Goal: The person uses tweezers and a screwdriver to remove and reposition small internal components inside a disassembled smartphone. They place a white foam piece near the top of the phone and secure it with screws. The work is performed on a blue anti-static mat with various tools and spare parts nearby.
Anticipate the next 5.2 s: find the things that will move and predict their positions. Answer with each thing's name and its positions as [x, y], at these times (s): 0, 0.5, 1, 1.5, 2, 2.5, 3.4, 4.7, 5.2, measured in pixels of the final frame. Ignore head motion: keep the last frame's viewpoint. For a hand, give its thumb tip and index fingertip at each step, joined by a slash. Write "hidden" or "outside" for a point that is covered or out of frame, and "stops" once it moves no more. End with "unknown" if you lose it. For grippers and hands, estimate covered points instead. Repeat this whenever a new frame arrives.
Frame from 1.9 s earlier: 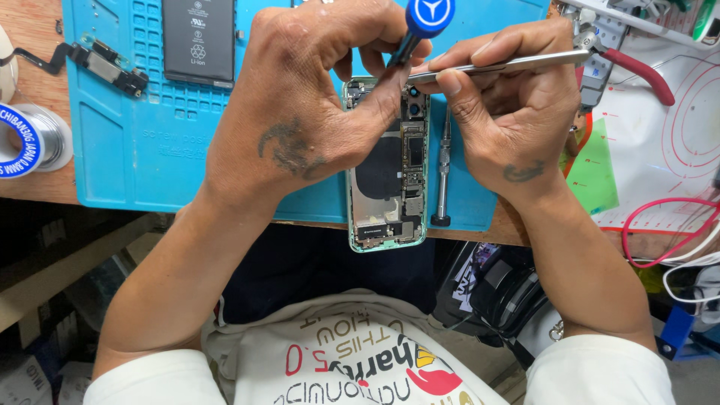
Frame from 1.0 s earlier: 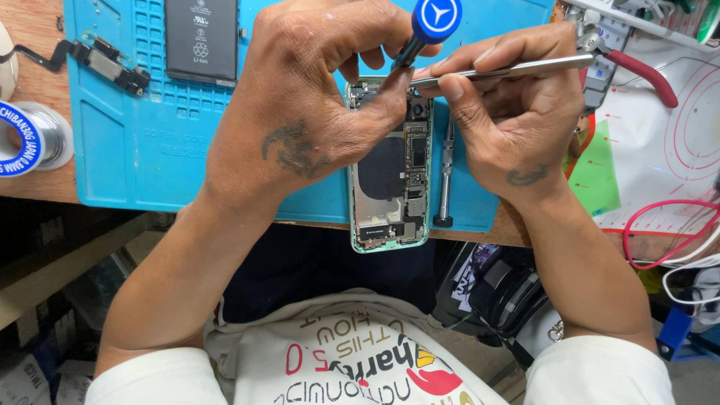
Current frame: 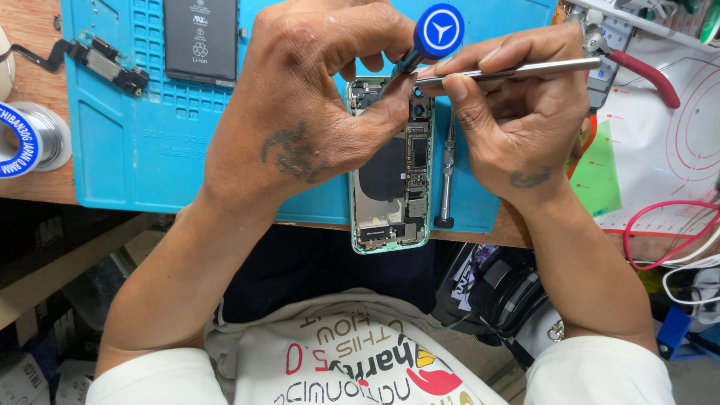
blue-capped screwdriver: [413, 56] [416, 53] [422, 51] [424, 62] [422, 64] [423, 67] [417, 38] [422, 42] [416, 37]
metal tweezers: [509, 73] [508, 67] [510, 66] [510, 70] [513, 67] [512, 68] [507, 66] [509, 62] [533, 52]
left hand: [415, 82]/[426, 69] [416, 79]/[421, 56] [413, 79]/[421, 61] [419, 83]/[424, 65] [405, 85]/[423, 67] [405, 88]/[423, 71] [400, 67]/[423, 47] [412, 68]/[428, 44] [397, 69]/[407, 38]
right hand: [449, 77]/[500, 66] [449, 74]/[499, 63] [452, 74]/[503, 63] [451, 77]/[496, 61] [455, 74]/[502, 58] [454, 75]/[502, 60] [450, 73]/[500, 62] [450, 70]/[498, 58] [497, 56]/[533, 44]

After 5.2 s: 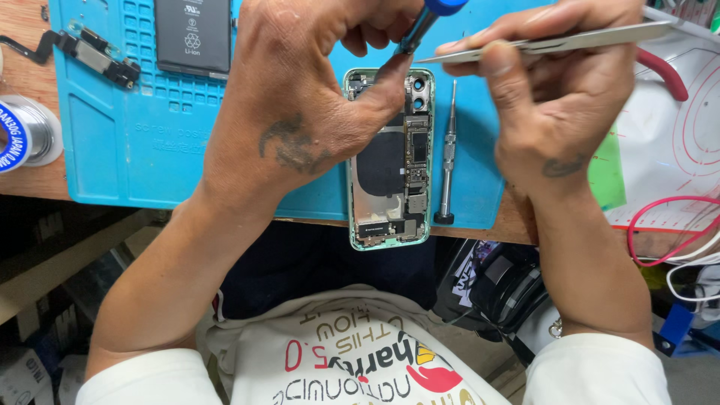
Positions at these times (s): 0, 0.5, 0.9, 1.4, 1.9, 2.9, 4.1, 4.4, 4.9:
blue-capped screwdriver: [419, 30] [428, 35] [436, 38] [451, 40] [441, 39] [472, 40] [466, 48] [451, 44] outside
metal tweezers: [540, 46] [514, 21] [543, 8] stops
left hand: [399, 64]/[410, 31] [403, 66]/[423, 36] [416, 66]/[424, 43] [364, 63]/[369, 34] [362, 54]/[366, 44] [364, 55]/[372, 45] [363, 55]/[371, 41] [360, 55]/[367, 42] [355, 36]/[367, 24]
right hand: [502, 50]/[540, 37] [524, 58]/[530, 39] [518, 62]/[552, 11] [466, 68]/[497, 0] [436, 79]/outside [443, 64]/outside [437, 76]/outside [424, 78]/outside [534, 48]/outside

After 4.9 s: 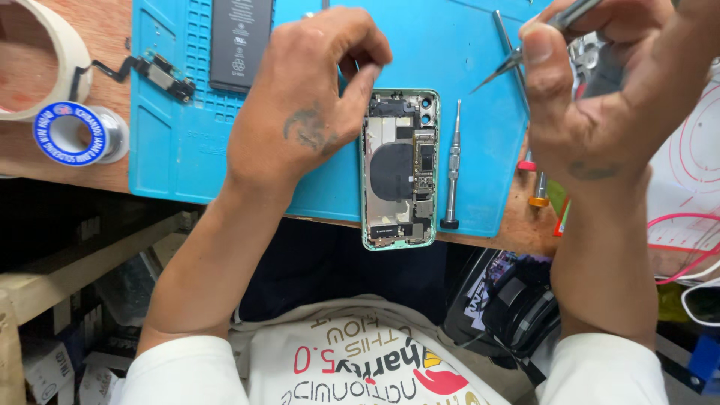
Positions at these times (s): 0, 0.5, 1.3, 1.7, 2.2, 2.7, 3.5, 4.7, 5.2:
blue-capped screwdriver: [551, 28] [520, 94] [582, 102] [571, 106] [550, 103] [544, 94] [550, 85] [566, 74] [565, 70]
left hand: [370, 62]/[380, 53] outside unknown
right hand: [521, 72]/outside [491, 96]/[490, 25] [513, 86]/[521, 23] [508, 82]/[525, 30] [501, 82]/[516, 40] [500, 77]/[514, 36] [499, 71]/[517, 30] stops

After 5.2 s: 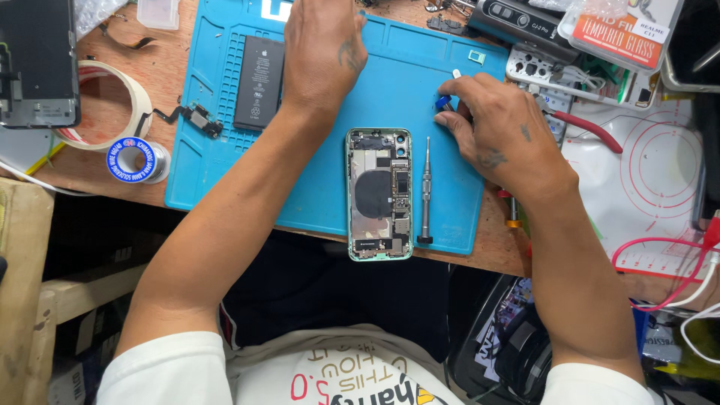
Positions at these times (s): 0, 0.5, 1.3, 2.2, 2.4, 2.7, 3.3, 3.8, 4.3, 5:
blue-capped screwdriver: [447, 107] [483, 138] stops
opened green smartphone: [379, 195] [379, 195] [379, 195] [376, 193] [376, 192] [367, 189] [374, 192] [352, 169] [350, 157] [349, 151]
green SIM tray: [476, 56] [476, 56] [468, 58] [435, 143] [427, 163] [415, 195] [417, 175] [418, 156] [407, 166] [408, 190]
left hand: [357, 14]/[350, 18] outside/[331, 8] [376, 90]/[375, 82] [351, 174]/[339, 149] [353, 171]/[337, 142] [335, 167]/[319, 133] [353, 173]/[311, 128] [326, 135]/[321, 101] [319, 128]/[318, 93] [313, 128]/[303, 90]
right hand: [437, 119]/[444, 92] [454, 111]/[465, 84] [476, 66]/[480, 56] [475, 70]/[485, 68] [483, 71]/[481, 69] [423, 197]/[420, 185] [424, 161]/[429, 161] [425, 162]/[429, 150] [423, 174]/[419, 156] [412, 192]/[414, 186]

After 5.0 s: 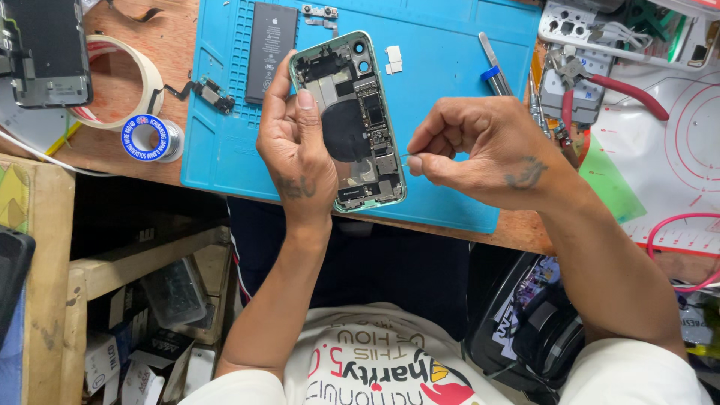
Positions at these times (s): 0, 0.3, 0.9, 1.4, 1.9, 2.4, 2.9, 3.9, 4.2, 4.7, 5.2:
opened green smartphone: [350, 121] [354, 123] [354, 125] [362, 133] [367, 151] [377, 152] stops
small silver-white metal plate: [394, 60] [394, 60] [394, 60] [394, 60] [394, 60] [394, 60] [394, 60] [390, 47] [391, 91] stops
left hand: [308, 95]/[298, 55] [311, 95]/[303, 54] [312, 95]/[306, 55] [327, 101]/[308, 53] [350, 114]/[320, 69] [351, 100]/[336, 67] [398, 61]/[383, 31] [389, 37]/[388, 27] [387, 81]/[389, 77] [390, 79]/[390, 73] [398, 82]/[391, 74]
right hand: [412, 163]/[415, 157] [413, 166]/[408, 156] [400, 162]/[410, 148] [455, 66]/[472, 67] [417, 93]/[420, 74] [437, 83]/[436, 68] [436, 74]/[440, 61] [424, 80]/[431, 70] [426, 80]/[430, 66] [428, 80]/[435, 70] [426, 83]/[434, 73]

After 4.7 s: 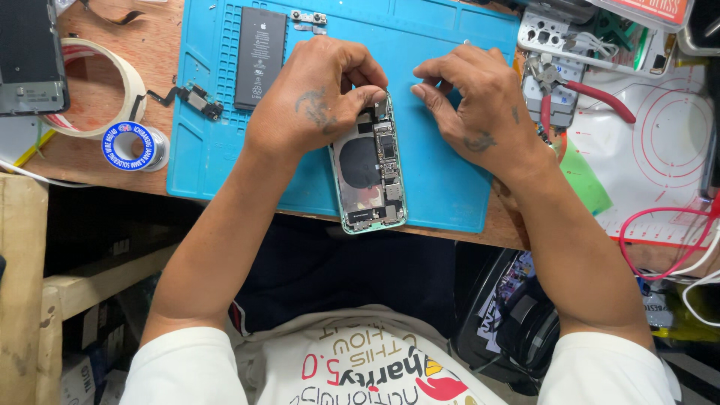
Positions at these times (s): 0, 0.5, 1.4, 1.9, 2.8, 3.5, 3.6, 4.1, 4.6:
left hand: [382, 90]/[381, 84] [388, 93]/[381, 85] [392, 91]/[378, 86] [392, 91]/[381, 87] [387, 94]/[373, 91] [381, 99]/[364, 94] [381, 101]/[366, 94] [383, 120]/[371, 96] [379, 119]/[374, 95]
right hand: [418, 90]/[424, 81] [416, 93]/[424, 84] [413, 97]/[422, 86] [411, 99]/[417, 83] [412, 100]/[420, 86] [411, 106]/[418, 87] stops

